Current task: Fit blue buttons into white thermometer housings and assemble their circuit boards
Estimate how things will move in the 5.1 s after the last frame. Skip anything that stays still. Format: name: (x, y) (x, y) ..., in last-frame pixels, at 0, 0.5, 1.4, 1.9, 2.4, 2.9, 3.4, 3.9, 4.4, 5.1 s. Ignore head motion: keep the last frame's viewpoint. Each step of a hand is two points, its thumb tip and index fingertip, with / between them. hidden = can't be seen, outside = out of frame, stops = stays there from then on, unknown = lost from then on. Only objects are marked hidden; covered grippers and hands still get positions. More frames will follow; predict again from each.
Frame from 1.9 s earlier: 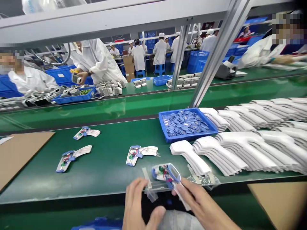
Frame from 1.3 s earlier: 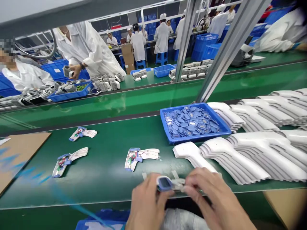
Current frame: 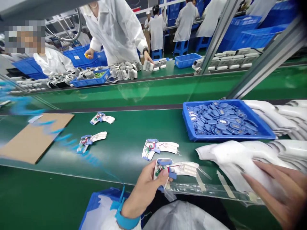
thermometer half with circuit board: (173, 170) (171, 173) (189, 180) (188, 185) (187, 187) (187, 189) (175, 179) (176, 177) (176, 175) (163, 162)
white housing cover: (210, 165) (205, 182) (181, 186) (180, 191) (179, 198) (179, 194) (169, 184) (172, 179) (174, 176) (163, 162)
left hand: (168, 167)/(170, 167) (167, 166)/(173, 164) (170, 188)/(168, 169) (166, 191)/(165, 172) (163, 192)/(163, 172) (161, 191)/(162, 171) (182, 189)/(178, 180) (178, 183)/(177, 177) (179, 182)/(175, 174) (168, 165)/(166, 163)

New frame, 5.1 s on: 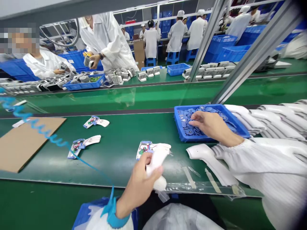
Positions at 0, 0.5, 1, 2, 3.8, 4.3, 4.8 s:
thermometer half with circuit board: (156, 161) (173, 158) (175, 159) (183, 178) (153, 162) (136, 91) (136, 91)
white housing cover: (157, 163) (175, 162) (177, 164) (183, 182) (153, 166) (136, 89) (136, 89)
blue oval button cap: hidden (194, 145) (186, 159) hidden hidden hidden hidden
thermometer half with circuit board: (145, 149) (145, 149) (145, 149) (145, 149) (145, 149) (152, 145) (170, 166)
left hand: (161, 164)/(160, 162) (174, 166)/(171, 155) (179, 168)/(178, 154) (170, 161)/(168, 176) (144, 148)/(138, 153) (119, 90)/(116, 93) (172, 173)/(171, 168)
right hand: (190, 122)/(191, 121) (193, 138)/(189, 138) (188, 158)/(175, 150) (191, 185)/(188, 177) (176, 158)/(173, 151) (159, 150)/(159, 147) (177, 167)/(174, 163)

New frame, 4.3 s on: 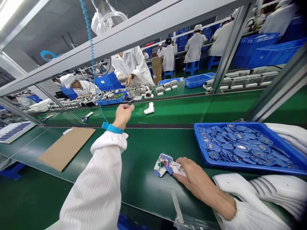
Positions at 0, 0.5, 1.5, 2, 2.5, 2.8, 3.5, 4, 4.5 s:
thermometer half with circuit board: (169, 166) (190, 198) (170, 190) (176, 186) (184, 188) (189, 194) (188, 198) (168, 175) (181, 175)
white housing cover: (245, 193) (245, 193) (245, 193) (248, 197) (204, 209) (191, 203) (185, 205) (170, 180) (182, 181)
left hand: (138, 109)/(135, 112) (193, 205)/(191, 199) (178, 201)/(179, 189) (172, 182)/(174, 182) (190, 203)/(188, 189) (193, 206)/(186, 195) (193, 209)/(190, 195) (161, 186)/(162, 176) (178, 185)/(179, 180)
right hand: (177, 172)/(177, 170) (199, 199)/(194, 194) (181, 198)/(166, 186) (244, 205)/(255, 196) (215, 215)/(208, 201) (197, 203)/(193, 187) (178, 172)/(186, 193) (210, 145)/(207, 143) (193, 172)/(186, 165)

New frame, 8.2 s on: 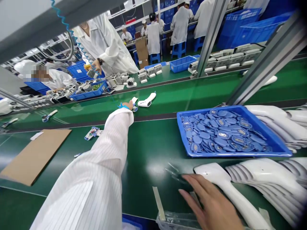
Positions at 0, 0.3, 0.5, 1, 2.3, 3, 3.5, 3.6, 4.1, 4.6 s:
thermometer half with circuit board: (134, 104) (134, 101) (126, 104) hidden outside outside outside outside (133, 193) outside
white housing cover: (228, 187) (228, 187) (228, 187) (228, 187) hidden (158, 204) (164, 211) (160, 205) (150, 170) (141, 187)
left hand: (136, 101)/(133, 103) (136, 97)/(135, 99) (128, 104)/(129, 105) (173, 208)/(174, 203) (151, 189)/(159, 182) (174, 217)/(167, 201) (172, 213)/(167, 202) (170, 211)/(164, 202) (139, 177)/(139, 171) (142, 178)/(144, 177)
right hand: (185, 187)/(182, 177) (185, 170)/(174, 163) (189, 181)/(179, 168) (172, 207)/(168, 208) unknown

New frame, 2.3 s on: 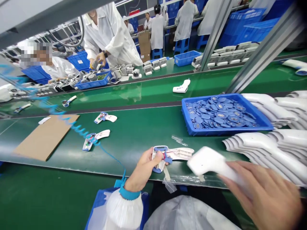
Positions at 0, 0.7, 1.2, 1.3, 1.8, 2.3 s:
thermometer half with circuit board: (169, 156) (173, 162) (167, 170) (164, 167) (156, 140) (155, 149)
white housing cover: hidden (167, 163) (172, 168) (168, 165) (158, 144) (152, 153)
left hand: (163, 151)/(167, 151) (180, 170)/(174, 162) (178, 170)/(173, 164) (176, 169)/(171, 165) (149, 149)/(149, 145) (155, 144)/(154, 147)

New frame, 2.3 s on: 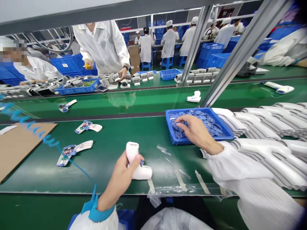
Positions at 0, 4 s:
thermometer half with circuit board: (136, 163) (139, 96)
white housing cover: (137, 165) (139, 95)
thermometer half with circuit board: (67, 105) (117, 95)
left hand: (140, 155)/(139, 158) (111, 108)/(110, 108)
right hand: (178, 124)/(176, 124) (173, 136)/(159, 143)

